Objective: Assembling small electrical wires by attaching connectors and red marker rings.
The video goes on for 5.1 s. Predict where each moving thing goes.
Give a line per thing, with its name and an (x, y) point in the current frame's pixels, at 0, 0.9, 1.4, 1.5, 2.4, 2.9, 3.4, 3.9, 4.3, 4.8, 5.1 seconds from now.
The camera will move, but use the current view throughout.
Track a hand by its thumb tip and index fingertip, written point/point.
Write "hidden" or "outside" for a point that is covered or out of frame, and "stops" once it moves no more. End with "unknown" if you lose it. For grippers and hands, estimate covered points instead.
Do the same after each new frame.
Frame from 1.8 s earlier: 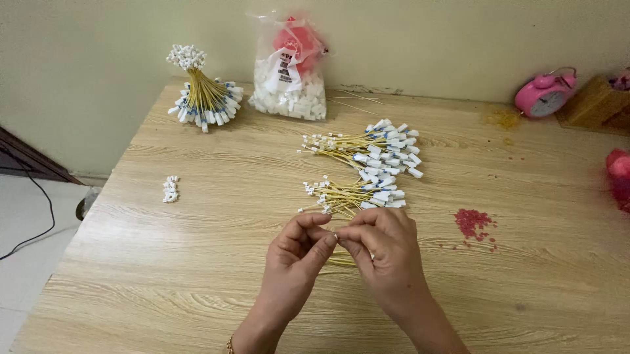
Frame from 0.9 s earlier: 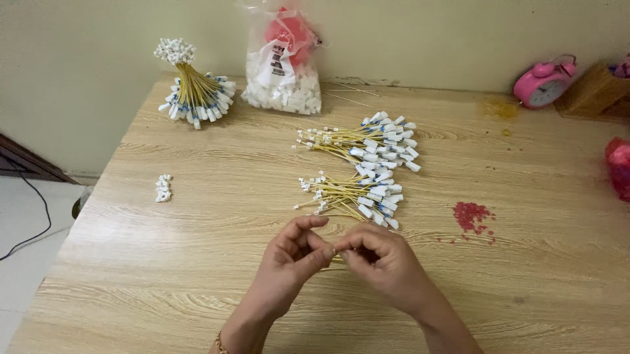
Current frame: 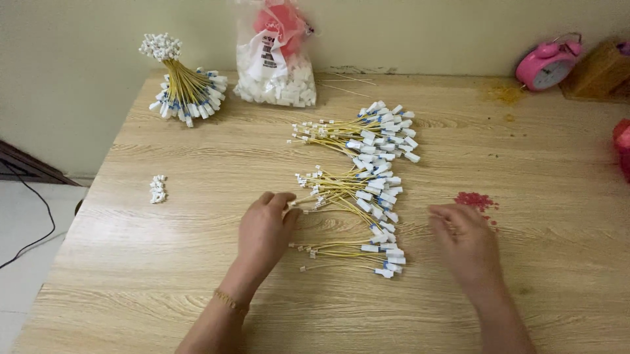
yellow wire with white connectors: (335, 199) (357, 205) (353, 202) (351, 202) (344, 205) (358, 228) (359, 236) (346, 236) hidden hidden hidden
left hand: (297, 210)/(292, 198) (322, 220)/(322, 214) (321, 225)/(321, 221) (321, 223)/(320, 220) (322, 219)/(322, 205) (325, 226)/(322, 206) (325, 228)/(323, 207) (320, 232)/(321, 209) (297, 182)/(299, 172) (302, 183)/(303, 181) (296, 178)/(293, 176)
right hand: (432, 221)/(431, 212) (440, 229)/(445, 228) (437, 229)/(443, 225) (439, 228)/(443, 228) (336, 225)/(333, 216) (335, 227)/(335, 218) (334, 231)/(331, 225) (330, 235)/(323, 230) (334, 243)/(326, 233) (466, 236)/(469, 228) (451, 231)/(458, 227)

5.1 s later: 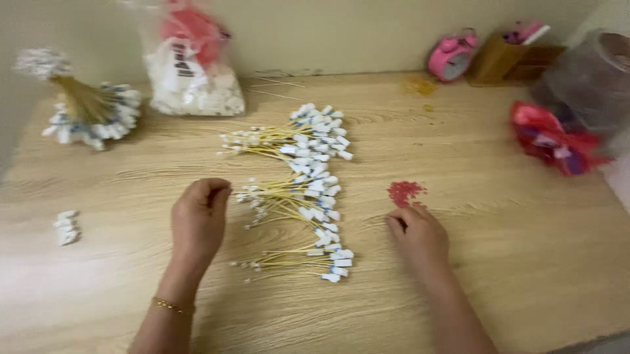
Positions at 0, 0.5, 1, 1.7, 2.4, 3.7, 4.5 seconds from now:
yellow wire with white connectors: (271, 191) (278, 201) (306, 228) (309, 252) (302, 259) hidden hidden
yellow wire with white connectors: hidden hidden hidden hidden hidden (292, 173) (302, 185)
left hand: (227, 190)/(224, 189) (237, 213)/(240, 208) (263, 234)/(262, 220) (270, 251)/(269, 226) (269, 265)/(268, 239) (259, 171)/(254, 164) (275, 198)/(276, 191)
right hand: (388, 220)/(394, 215) (350, 227)/(347, 218) (280, 243)/(277, 232) (282, 257)/(277, 249) (277, 266)/(268, 262) (330, 198)/(322, 193) (410, 210)/(419, 211)

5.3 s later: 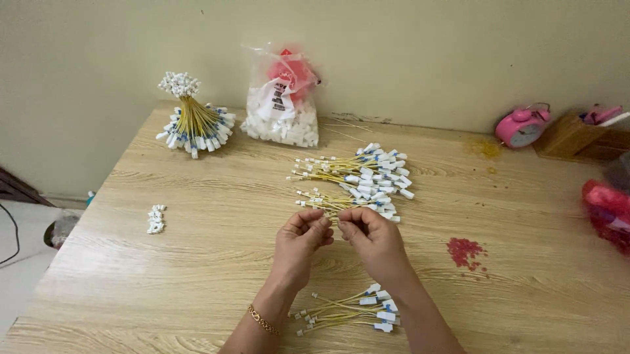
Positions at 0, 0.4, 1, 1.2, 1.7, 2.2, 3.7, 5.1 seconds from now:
yellow wire with white connectors: (340, 216) (347, 224) (372, 234) (373, 237) (360, 264) hidden hidden hidden
yellow wire with white connectors: hidden hidden hidden hidden hidden hidden (357, 259) (373, 288)
left hand: (323, 221)/(323, 215) (332, 222)/(331, 210) (336, 227)/(334, 209) (338, 226)/(336, 210) (327, 259)/(329, 243) (307, 204)/(310, 193) (334, 261)/(336, 254) (341, 275)/(338, 257)
right hand: (343, 225)/(340, 219) (342, 225)/(342, 218) (347, 229)/(347, 226) (346, 230)/(344, 227) (339, 262)/(335, 261) (377, 266)/(371, 258) (383, 273)/(379, 262) (353, 283)/(354, 275)

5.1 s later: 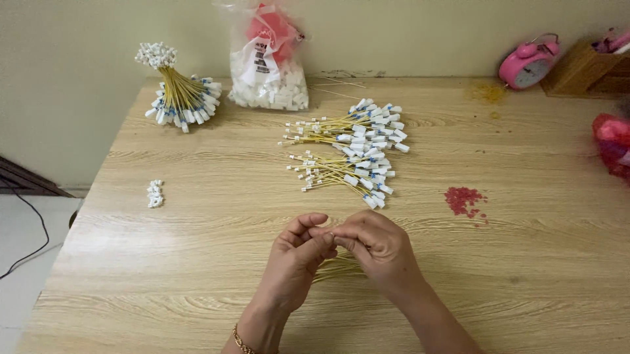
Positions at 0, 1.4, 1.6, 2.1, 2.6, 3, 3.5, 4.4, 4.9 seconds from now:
yellow wire with white connectors: (362, 246) (343, 240) (343, 240) (343, 240) (343, 240) (343, 240) hidden hidden hidden
yellow wire with white connectors: hidden hidden hidden (345, 168) (342, 183) (346, 210) (359, 218) (358, 233) (350, 231)
left hand: (326, 235)/(324, 218) (297, 183)/(292, 172) (302, 175)/(299, 163) (321, 168)/(319, 161) (308, 197)/(311, 190) (307, 216)/(309, 206) (312, 217)/(311, 206) (316, 222)/(316, 213) (315, 224)/(317, 213)
right hand: (337, 240)/(337, 232) (474, 225)/(481, 222) (483, 230)/(489, 229) (477, 233)/(482, 228) (454, 224)/(459, 223) (399, 221)/(397, 212) (334, 222)/(333, 217) (329, 230)/(326, 221) (330, 225)/(329, 220)

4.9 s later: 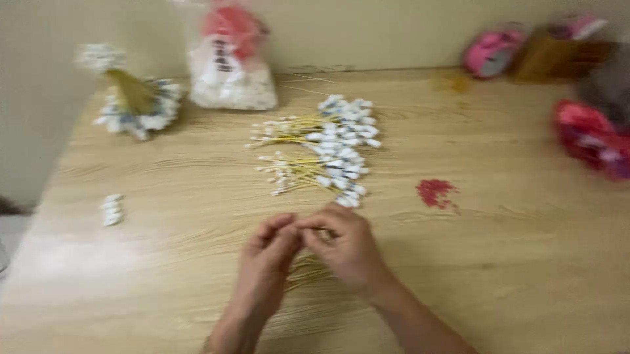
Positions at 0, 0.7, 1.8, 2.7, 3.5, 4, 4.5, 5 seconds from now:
yellow wire with white connectors: hidden hidden (311, 166) (319, 209) (347, 241) (332, 238) (317, 243) (317, 243)
left hand: (290, 232)/(291, 220) (267, 223)/(266, 212) (275, 168)/(272, 162) (294, 216)/(297, 209) (298, 236)/(296, 221) (300, 237)/(298, 216) (277, 242)/(273, 237) (270, 201)/(264, 186)
right hand: (305, 233)/(303, 227) (462, 217)/(470, 215) (448, 208)/(440, 204) (316, 230)/(317, 221) (310, 239)/(309, 233) (315, 236)/(310, 231) (432, 221)/(435, 217) (430, 217)/(433, 211)

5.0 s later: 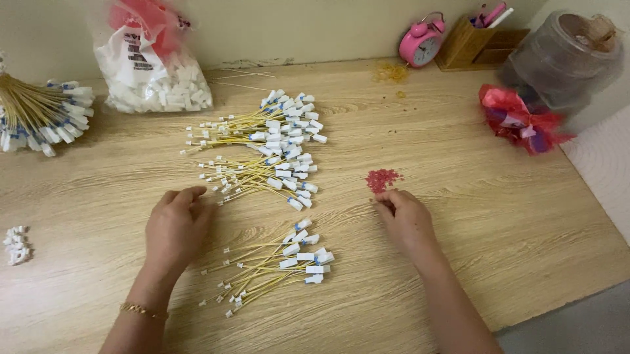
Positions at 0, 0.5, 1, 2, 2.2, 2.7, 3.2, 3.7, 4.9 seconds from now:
yellow wire with white connectors: hidden hidden (246, 174) (242, 175) (257, 193) (273, 231) (269, 240) (271, 246) (288, 257)
left hand: (210, 206)/(202, 191) (215, 196)/(207, 189) (201, 183)/(200, 179) (203, 182)/(199, 178) (216, 202)/(218, 201) (227, 235)/(227, 218) (221, 238)/(220, 217) (219, 248)/(218, 226) (237, 271)/(238, 258)
right hand: (376, 205)/(378, 199) (369, 200)/(374, 200) (349, 211)/(339, 209) (299, 218)/(291, 213) (259, 224)/(255, 214) (245, 240)/(241, 227) (231, 245)/(228, 235) (234, 252)/(235, 247) (384, 213)/(390, 213)

